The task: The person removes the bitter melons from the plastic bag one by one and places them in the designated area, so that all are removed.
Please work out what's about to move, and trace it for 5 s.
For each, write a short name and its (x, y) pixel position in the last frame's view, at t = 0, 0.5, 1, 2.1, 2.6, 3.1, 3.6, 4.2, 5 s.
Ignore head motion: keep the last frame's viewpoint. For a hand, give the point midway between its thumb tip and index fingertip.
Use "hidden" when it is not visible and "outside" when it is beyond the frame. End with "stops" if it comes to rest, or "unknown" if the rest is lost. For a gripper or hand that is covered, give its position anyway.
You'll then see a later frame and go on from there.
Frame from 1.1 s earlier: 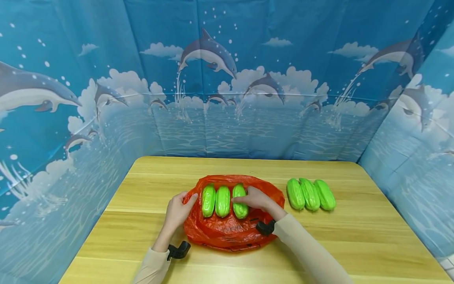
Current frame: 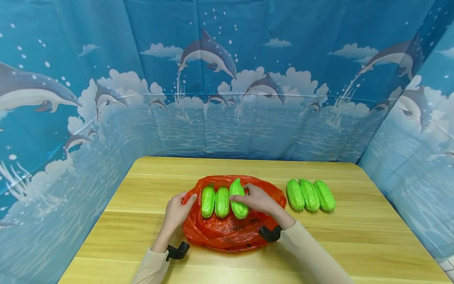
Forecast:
green bitter melon: (238, 200) (241, 196) (249, 190) (276, 182) (287, 184) (296, 190) (301, 197) (302, 205) (305, 217)
right hand: (243, 194) (245, 189) (254, 183) (283, 173) (294, 175) (303, 180) (308, 188) (309, 197) (310, 208)

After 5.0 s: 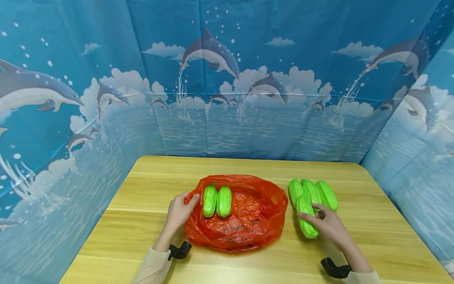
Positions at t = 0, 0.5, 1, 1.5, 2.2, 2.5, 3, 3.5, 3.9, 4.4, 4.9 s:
green bitter melon: (307, 218) (310, 224) (311, 227) (311, 229) (311, 229) (311, 230) (311, 230) (310, 229) (310, 230) (310, 230) (308, 226)
right hand: (313, 209) (315, 215) (316, 219) (315, 220) (315, 222) (315, 222) (314, 223) (315, 223) (316, 222) (318, 220) (322, 213)

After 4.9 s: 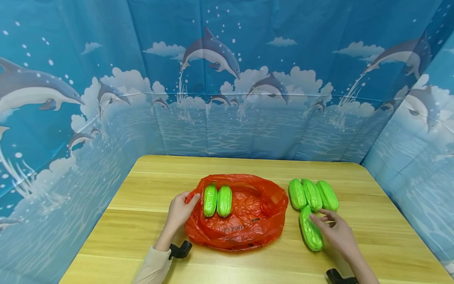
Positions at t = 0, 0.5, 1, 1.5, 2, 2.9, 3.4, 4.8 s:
right hand: (323, 213) (323, 202) (316, 191) (302, 183) (279, 177) (248, 181) (239, 188) (233, 199)

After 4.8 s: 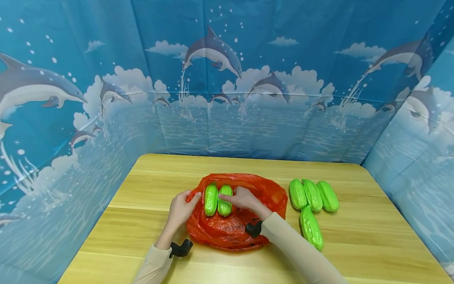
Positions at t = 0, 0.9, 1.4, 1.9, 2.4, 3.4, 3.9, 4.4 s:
green bitter melon: (225, 200) (224, 200) (224, 201) (226, 200) (227, 199) (229, 196) (235, 191) (248, 186)
right hand: (234, 198) (230, 200) (229, 200) (231, 198) (231, 198) (235, 194) (241, 189) (254, 182)

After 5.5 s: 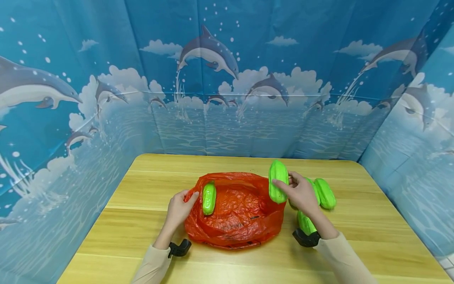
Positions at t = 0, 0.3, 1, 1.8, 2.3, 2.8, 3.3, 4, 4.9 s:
green bitter melon: (278, 182) (285, 182) (301, 188) (320, 198) (327, 208) (328, 216) (331, 223) (331, 227) (328, 226)
right hand: (285, 177) (291, 178) (313, 185) (330, 195) (337, 204) (339, 212) (341, 218) (340, 222) (337, 221)

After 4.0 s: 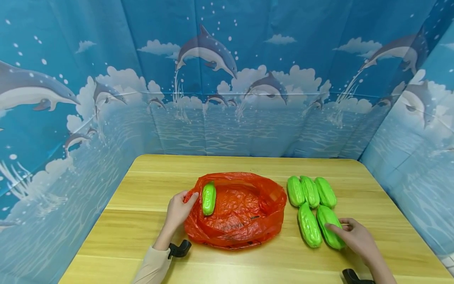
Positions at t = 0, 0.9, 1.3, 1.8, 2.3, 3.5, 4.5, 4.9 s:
right hand: (341, 221) (338, 220) (337, 219) (339, 214) (334, 203) (304, 191) (279, 182) (267, 180)

